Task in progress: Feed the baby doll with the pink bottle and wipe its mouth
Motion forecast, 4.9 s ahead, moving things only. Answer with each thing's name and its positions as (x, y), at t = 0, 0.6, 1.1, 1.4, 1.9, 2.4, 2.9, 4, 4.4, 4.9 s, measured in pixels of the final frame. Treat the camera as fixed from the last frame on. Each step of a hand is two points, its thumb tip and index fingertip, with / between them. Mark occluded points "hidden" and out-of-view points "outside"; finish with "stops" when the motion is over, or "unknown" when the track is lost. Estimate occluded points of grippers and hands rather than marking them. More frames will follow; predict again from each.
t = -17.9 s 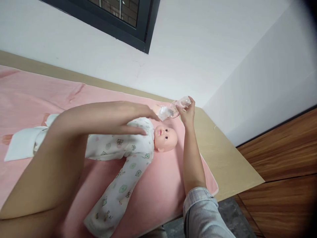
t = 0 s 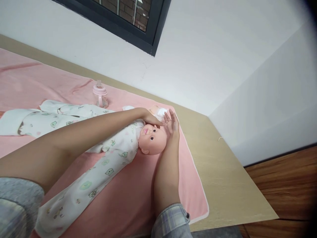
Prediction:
white tissue: hidden (157, 115) (142, 108) (138, 112) (138, 128) (139, 131) (138, 128) (142, 124) (143, 123) (143, 127)
small tissue packet: (159, 113) (162, 112) (151, 110) stops
left hand: (165, 128)/(160, 132) (152, 114)/(152, 116) (148, 111)/(148, 100) (142, 114)/(143, 112) (142, 130)/(143, 131) (142, 132)/(144, 134) (139, 129)/(140, 130) (142, 126)/(145, 128) (143, 124)/(145, 126) (144, 129)/(146, 131)
right hand: (173, 113)/(170, 110) (170, 114)/(168, 110) (152, 109)/(144, 107) (161, 105)/(156, 102) (154, 118)/(151, 117) (154, 118)/(151, 118) (154, 117)/(152, 118) (153, 117)/(150, 119) (152, 118)/(149, 119) unknown

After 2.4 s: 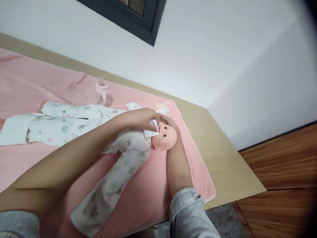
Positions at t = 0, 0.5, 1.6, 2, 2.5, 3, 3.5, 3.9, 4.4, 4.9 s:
white tissue: (152, 129) (151, 127) (154, 122) (155, 121) (156, 125) (157, 126) (156, 122) (153, 127) (152, 126) (154, 123)
left hand: (156, 130)/(157, 131) (152, 127)/(153, 128) (154, 124)/(156, 125) (155, 122)/(156, 123) (158, 127)/(159, 129) (157, 126)/(160, 129) (156, 123)/(157, 124) (154, 128)/(155, 130) (153, 128)/(154, 129) (153, 124)/(154, 126)

